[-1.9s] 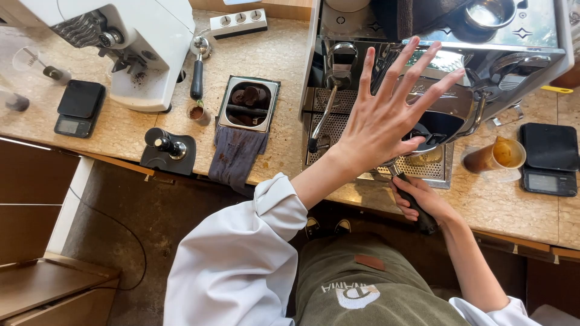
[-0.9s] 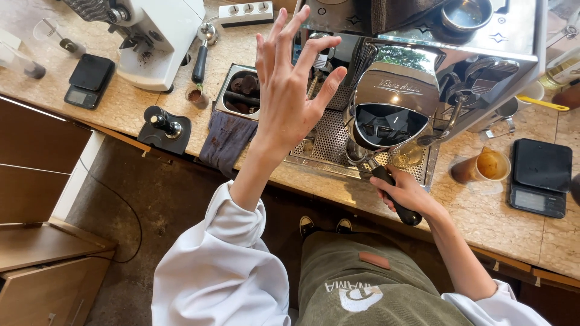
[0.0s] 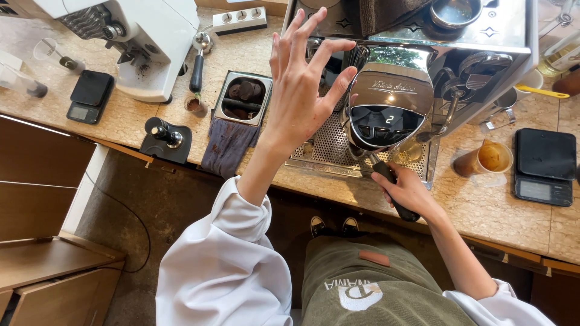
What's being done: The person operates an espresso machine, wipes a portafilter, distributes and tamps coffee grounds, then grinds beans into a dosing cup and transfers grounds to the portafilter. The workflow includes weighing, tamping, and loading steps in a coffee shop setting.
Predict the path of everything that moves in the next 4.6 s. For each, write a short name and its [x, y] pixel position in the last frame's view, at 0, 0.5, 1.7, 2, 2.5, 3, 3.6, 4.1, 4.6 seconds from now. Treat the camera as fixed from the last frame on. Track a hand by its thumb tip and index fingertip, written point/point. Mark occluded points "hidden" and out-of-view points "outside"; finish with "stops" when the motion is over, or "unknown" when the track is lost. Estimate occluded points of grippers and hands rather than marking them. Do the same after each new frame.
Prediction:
black-handled portafilter: [381, 169] [381, 167] [382, 172] [394, 178] [390, 167] [378, 166] [387, 165] [372, 168] [369, 173]
left hand: [354, 70]/[352, 48] [358, 69]/[355, 46] [354, 75]/[354, 53] [355, 77]/[355, 54] [350, 79]/[350, 58] [349, 83]/[348, 62] [344, 83]/[343, 63] [345, 81]/[344, 61] [336, 77]/[337, 59]
right hand: [372, 174]/[382, 183] [373, 172]/[388, 163] [382, 171]/[372, 180] [395, 180]/[384, 188] [391, 167]/[388, 177] [380, 164]/[368, 173] [395, 164]/[383, 170] [381, 168]/[374, 173] [376, 170]/[378, 184]

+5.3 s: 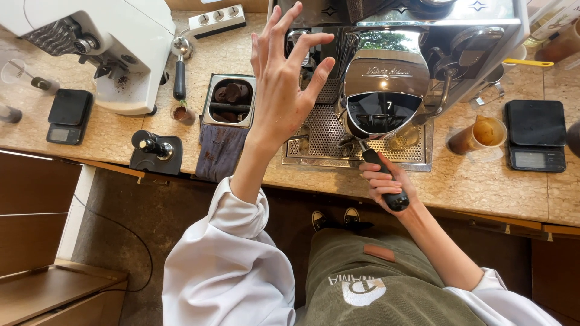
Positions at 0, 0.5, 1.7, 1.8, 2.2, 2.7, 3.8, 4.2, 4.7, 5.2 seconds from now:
black-handled portafilter: [371, 158] [365, 162] [378, 162] [381, 164] [371, 176] [356, 181] [305, 217] [285, 210] [281, 222] [285, 217]
blue-gray cloth: [220, 152] [220, 152] [220, 152] [220, 152] [220, 152] [219, 149] [227, 170] [217, 154] [239, 160] [234, 153]
left hand: [332, 60]/[332, 39] [396, 119]/[397, 59] [223, 212]/[215, 206] [225, 211]/[219, 206] [237, 186]/[216, 178] [235, 181]/[233, 174] [256, 214]/[254, 221] [286, 191]/[278, 183] [273, 196]/[278, 197] [274, 182]/[278, 181]
right hand: [378, 154]/[381, 168] [367, 158]/[365, 179] [371, 170]/[385, 167] [372, 171]/[386, 170] [365, 179]/[363, 189] [353, 184]/[346, 190] [299, 223]/[304, 222] [274, 216]/[290, 214] [276, 229]/[287, 228] [278, 225]/[292, 221]

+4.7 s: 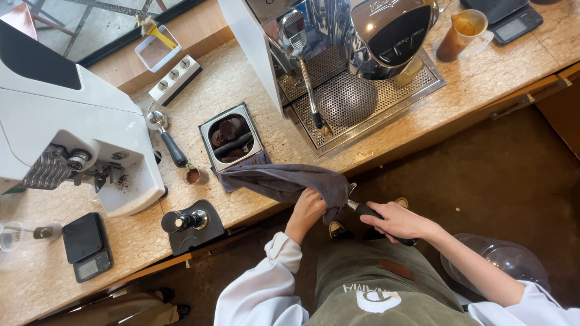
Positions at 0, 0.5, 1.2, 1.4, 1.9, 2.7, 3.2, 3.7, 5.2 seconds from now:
black-handled portafilter: [361, 209] [360, 203] [351, 202] [357, 199] [353, 197] [363, 200] [324, 192] [267, 177] [257, 189]
blue-gray cloth: [283, 182] [274, 179] [276, 185] [278, 187] [277, 187] [289, 215] [249, 193] stops
small clear dosing cup: [195, 176] [195, 176] [195, 176] [195, 176] [195, 176] [195, 176] [195, 176] [199, 172] [237, 173]
left hand: [326, 198]/[331, 197] [319, 185]/[323, 181] [325, 188]/[323, 196] [321, 207]/[320, 206] [334, 197]/[332, 190] [305, 236]/[300, 231] [245, 215]/[241, 211] [209, 169]/[184, 172] [247, 182]/[229, 163]
right hand: [363, 217]/[367, 213] [361, 213]/[368, 204] [352, 214]/[356, 208] [354, 207]/[357, 211] [356, 207]/[360, 196] [368, 208]/[362, 201] [328, 205]/[332, 203] [271, 190]/[278, 176] [257, 186]/[260, 198]

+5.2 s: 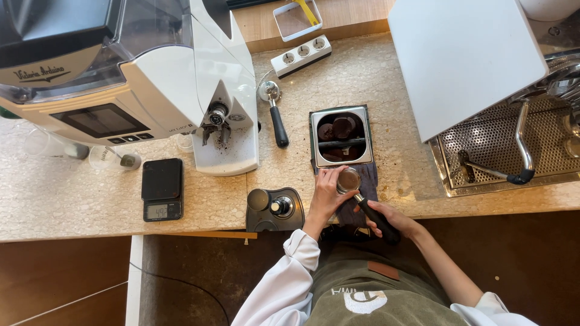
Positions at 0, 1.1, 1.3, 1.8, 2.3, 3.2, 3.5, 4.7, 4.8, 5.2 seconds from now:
small clear dosing cup: [348, 179] [350, 176] [351, 177] [352, 177] [351, 178] [354, 178] [348, 175] [292, 163] stops
left hand: [359, 193]/[346, 167] [363, 190]/[349, 164] [363, 190]/[349, 163] [363, 192]/[350, 163] [364, 192]/[349, 162] [366, 192]/[351, 160] [363, 191]/[348, 159] [307, 164]/[284, 160] [305, 166]/[283, 161] [317, 164]/[288, 161]
right hand: [366, 200]/[360, 212] [364, 201]/[374, 214] stops

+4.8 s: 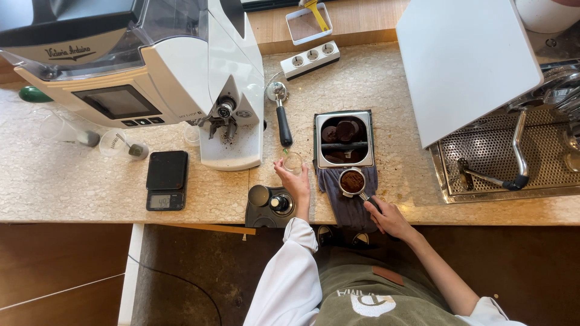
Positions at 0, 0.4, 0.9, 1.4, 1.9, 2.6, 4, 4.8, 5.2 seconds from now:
black-handled portafilter: [366, 198] [365, 198] [368, 199] [375, 196] [377, 195] [365, 226] [265, 246] [260, 250] [260, 251]
round black coffee distributor: [259, 196] [259, 196] [259, 196] [259, 196] [259, 196] [259, 196] [260, 196] [260, 226] [252, 233]
left hand: [305, 166]/[284, 160] [317, 163]/[289, 158] [375, 178]/[356, 158] [375, 169]/[374, 155] [376, 168]/[376, 152] [317, 212]/[317, 192] [271, 262]/[271, 267] [265, 264]/[265, 271] [265, 266]/[265, 271]
right hand: [363, 202]/[371, 219] [361, 202]/[371, 219] [363, 202]/[372, 218] [366, 198]/[375, 214] [367, 195]/[377, 213] [366, 237]/[374, 244] [272, 204]/[248, 192] [273, 236]/[250, 224] [271, 233]/[243, 243]

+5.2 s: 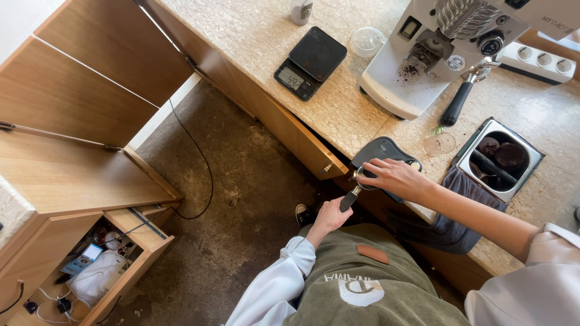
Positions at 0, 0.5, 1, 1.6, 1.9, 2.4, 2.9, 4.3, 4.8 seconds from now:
round black coffee distributor: [368, 174] [369, 176] [373, 173] [368, 176] [368, 175] [369, 175] [372, 176] [385, 147] [385, 147]
steel tamper with black handle: [414, 166] [414, 166] [414, 166] [414, 166] [414, 166] [414, 166] hidden [371, 175] [370, 178]
right hand: [386, 188]/[362, 177] [384, 192]/[366, 172] [363, 191]/[385, 168] [382, 184]/[362, 175] [387, 195]/[361, 171] [388, 184]/[361, 175] [388, 188]/[359, 169] [375, 186]/[378, 169] [372, 198]/[374, 163]

